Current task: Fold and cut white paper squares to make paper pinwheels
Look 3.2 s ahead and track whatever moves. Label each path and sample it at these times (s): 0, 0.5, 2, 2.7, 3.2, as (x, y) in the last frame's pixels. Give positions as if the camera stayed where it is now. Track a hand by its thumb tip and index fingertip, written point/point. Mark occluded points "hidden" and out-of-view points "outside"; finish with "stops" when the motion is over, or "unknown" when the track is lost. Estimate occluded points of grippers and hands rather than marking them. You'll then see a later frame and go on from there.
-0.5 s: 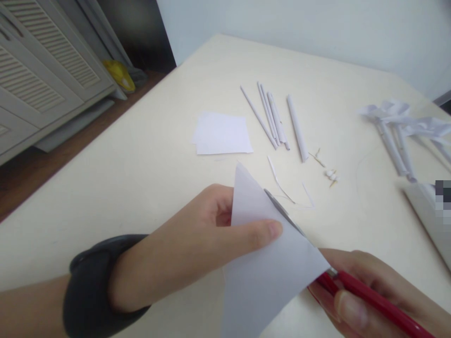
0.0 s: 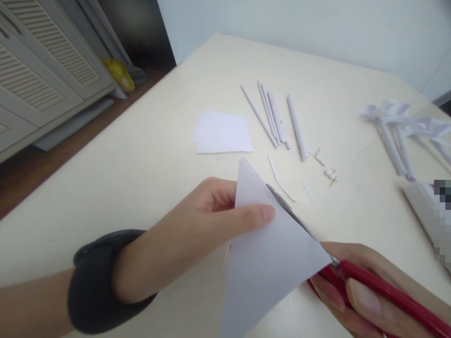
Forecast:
folded white paper square: (269, 252) (271, 263) (273, 270) stops
left hand: (278, 209)/(277, 234) (279, 222)/(287, 253) (279, 230)/(293, 256) (280, 227)/(293, 256) (284, 227)/(292, 260)

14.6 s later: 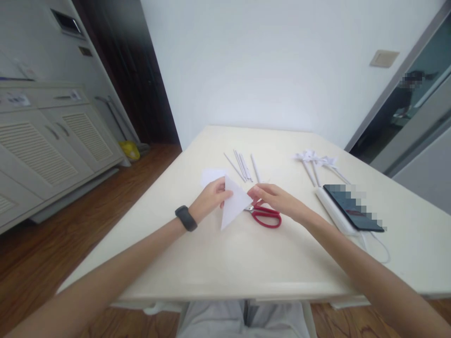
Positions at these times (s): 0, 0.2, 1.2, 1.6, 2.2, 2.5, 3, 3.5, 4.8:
folded white paper square: (235, 201) (233, 188) (221, 178) (217, 177) (213, 173) (213, 171) (198, 165) (203, 167) (204, 168)
red-handled scissors: (262, 215) (262, 215) (262, 215) (259, 211) (255, 206) (255, 184) (235, 195) (233, 200) (233, 201)
left hand: (237, 190)/(241, 188) (237, 185)/(239, 180) (236, 192)/(233, 208) (233, 187)/(231, 201) (228, 184)/(226, 195) (228, 183)/(226, 197) (217, 175)/(218, 188) (221, 178)/(217, 198) (222, 178)/(221, 198)
right hand: (253, 188)/(250, 199) (245, 188)/(246, 191) (243, 182)/(243, 193) (259, 210)/(257, 203) (259, 207)/(259, 202) (250, 186)/(249, 181) (230, 197)/(224, 189) (224, 197)/(223, 197) (224, 197)/(223, 198)

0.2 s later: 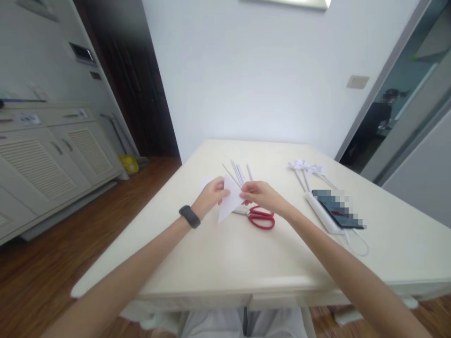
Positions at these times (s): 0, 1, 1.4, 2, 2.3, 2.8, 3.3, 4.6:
folded white paper square: (230, 198) (220, 189) (216, 188) (213, 185) (213, 184) (200, 178) (205, 180) (205, 181)
red-handled scissors: (256, 217) (256, 217) (254, 219) (251, 215) (248, 194) (231, 202) (230, 206) (230, 208)
left hand: (234, 195)/(235, 191) (232, 201)/(230, 215) (230, 197)/(229, 209) (226, 194)/(224, 204) (226, 194)/(224, 206) (216, 187)/(217, 198) (219, 189)/(216, 206) (221, 189)/(219, 206)
right hand: (240, 198)/(242, 200) (239, 192)/(239, 202) (254, 218)/(253, 213) (254, 216)/(254, 212) (245, 196)/(244, 192) (227, 204)/(222, 198) (222, 205)/(221, 206) (222, 205)/(221, 207)

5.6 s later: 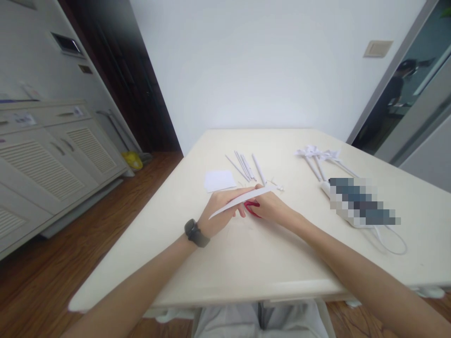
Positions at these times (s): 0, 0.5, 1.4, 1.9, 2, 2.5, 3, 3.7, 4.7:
folded white paper square: (243, 197) (245, 200) (237, 191) (235, 192) (238, 190) (242, 187) (239, 189) stops
left hand: (244, 201)/(257, 190) (239, 207)/(248, 186) (229, 192)/(236, 180) (229, 180)/(235, 178) (230, 179)/(238, 180) (236, 184)/(247, 186) (237, 189)/(242, 182) (240, 189)/(241, 184) (242, 198)/(242, 189)
right hand: (254, 204)/(252, 207) (251, 203)/(253, 206) (259, 180)/(251, 185) (254, 193)/(254, 193) (255, 190)/(254, 191) (258, 185)/(256, 186) (246, 196)/(250, 169) (239, 208)/(242, 174) (251, 190)/(246, 188)

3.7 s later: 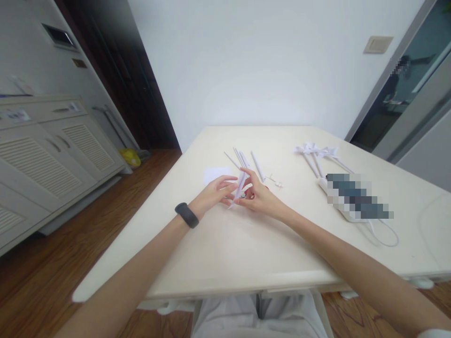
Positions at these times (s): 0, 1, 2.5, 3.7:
left hand: (239, 184)/(240, 180) (241, 193)/(241, 184) (239, 183)/(247, 190) (239, 188)/(243, 183)
right hand: (238, 203)/(241, 170) (250, 185)/(245, 184) (248, 186)/(251, 185) (260, 186)/(236, 181)

